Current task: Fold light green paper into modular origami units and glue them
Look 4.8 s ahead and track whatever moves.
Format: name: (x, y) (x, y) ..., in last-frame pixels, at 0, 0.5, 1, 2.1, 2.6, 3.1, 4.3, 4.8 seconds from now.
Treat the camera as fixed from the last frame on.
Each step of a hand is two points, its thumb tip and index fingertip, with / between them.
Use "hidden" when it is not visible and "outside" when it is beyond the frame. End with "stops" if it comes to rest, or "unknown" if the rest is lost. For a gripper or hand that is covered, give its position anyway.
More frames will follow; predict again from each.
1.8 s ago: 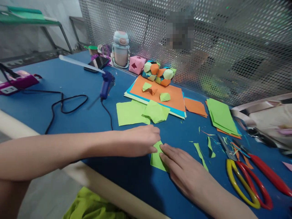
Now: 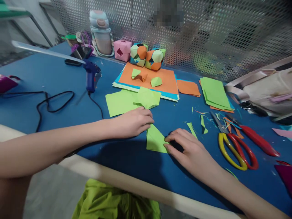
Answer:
light green creased paper square: (156, 140) (171, 117) (185, 119) (181, 120) (170, 134) (166, 139) (163, 126) (163, 121)
scissors with red and yellow handles: (230, 141) (230, 141) (230, 141) (230, 141) (230, 141) (230, 141) (230, 141) (226, 137)
left hand: (150, 126)/(154, 125) (153, 115)/(151, 117) (171, 130)/(165, 126) (177, 140)/(161, 133) (173, 130)/(172, 131) (176, 126)/(166, 134) (157, 115)/(162, 118) (164, 111)/(167, 109)
right hand: (167, 143)/(166, 145) (188, 120)/(183, 115) (176, 128)/(177, 130) (185, 125)/(183, 134) (174, 133)/(171, 141) (169, 137)/(167, 146) (180, 139)/(173, 146) (230, 147)/(228, 141)

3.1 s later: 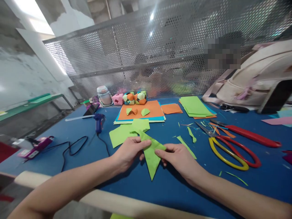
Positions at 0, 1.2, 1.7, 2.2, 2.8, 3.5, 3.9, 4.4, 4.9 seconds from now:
light green creased paper square: (152, 153) (149, 143) (149, 140) (160, 130) (160, 128) (162, 130) (162, 130) (164, 132) (164, 132)
scissors with red and yellow handles: (222, 145) (222, 145) (220, 143) (214, 145) (203, 149) (205, 150) (202, 150) (200, 149) (199, 150)
left hand: (153, 140)/(151, 148) (144, 136)/(146, 138) (148, 132)/(149, 130) (158, 124)/(158, 123) (157, 122)/(159, 122) (160, 124)/(161, 125) (160, 125)/(161, 125) (161, 126)/(162, 127) (162, 127)/(164, 128)
right hand: (154, 150)/(158, 160) (162, 150)/(161, 159) (228, 152)/(225, 146) unknown

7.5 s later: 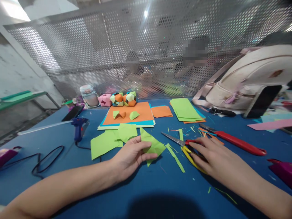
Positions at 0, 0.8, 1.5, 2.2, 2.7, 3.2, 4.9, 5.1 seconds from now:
light green creased paper square: (152, 145) (149, 149) (149, 150) (154, 143) (153, 152) (154, 154) (145, 115) (145, 122)
left hand: (152, 145)/(146, 143) (146, 139)/(149, 141) (148, 140)/(150, 143) (152, 146)/(150, 145) (152, 148)/(151, 144) (149, 152)/(155, 143) (135, 120)/(137, 115) (136, 126)/(138, 121)

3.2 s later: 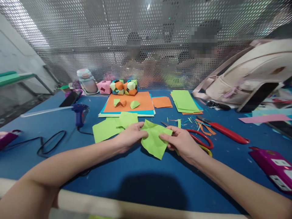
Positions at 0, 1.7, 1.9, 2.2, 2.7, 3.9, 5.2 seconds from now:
light green creased paper square: (155, 139) (149, 104) (149, 110) (151, 142) (149, 148) (143, 151) (149, 151)
left hand: (151, 138)/(156, 130) (139, 108)/(142, 103) (140, 113)/(143, 109) (143, 142)/(145, 138) (141, 142)/(143, 141) (135, 141)/(142, 138) (135, 140)/(139, 142)
right hand: (159, 133)/(164, 135) (148, 132)/(146, 127) (158, 122)/(158, 118) (161, 129)/(157, 129) (156, 141)/(155, 144) (153, 158)/(142, 155) (156, 148)/(149, 146)

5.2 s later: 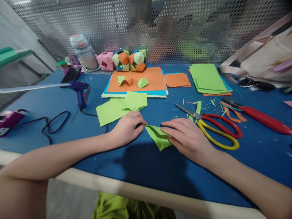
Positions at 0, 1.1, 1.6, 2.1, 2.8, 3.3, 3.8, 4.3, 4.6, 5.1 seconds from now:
light green creased paper square: (160, 137) (159, 140) (158, 141) (158, 140) (158, 140) (162, 143) (162, 143) (164, 143) (167, 143) (158, 136)
left hand: (143, 124)/(147, 126) (153, 146)/(151, 147) (154, 148)/(152, 149) (153, 148)/(155, 152) (152, 149)/(156, 153) (151, 156)/(153, 156) (153, 158)/(153, 157) (153, 158)/(153, 157) (155, 161)/(154, 159) (155, 175)/(152, 170)
right hand: (169, 134)/(161, 131) (161, 140)/(162, 140) (162, 142)/(162, 141) (162, 142)/(161, 141) (162, 142)/(161, 141) (172, 140)/(162, 138) (180, 147)/(162, 140) (197, 165)/(181, 157) (203, 159)/(187, 147) (156, 179)/(146, 133)

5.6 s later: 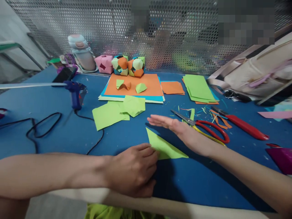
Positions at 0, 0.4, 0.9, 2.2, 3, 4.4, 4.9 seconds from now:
light green creased paper square: (158, 144) (159, 146) (164, 146) (157, 135) (163, 138) (165, 144) (165, 151)
right hand: (166, 127)/(149, 118) (165, 177)/(154, 142) (185, 171)/(181, 143) (171, 132)/(167, 131) (173, 135)/(170, 121) (174, 138)/(173, 137) (176, 140)/(177, 144)

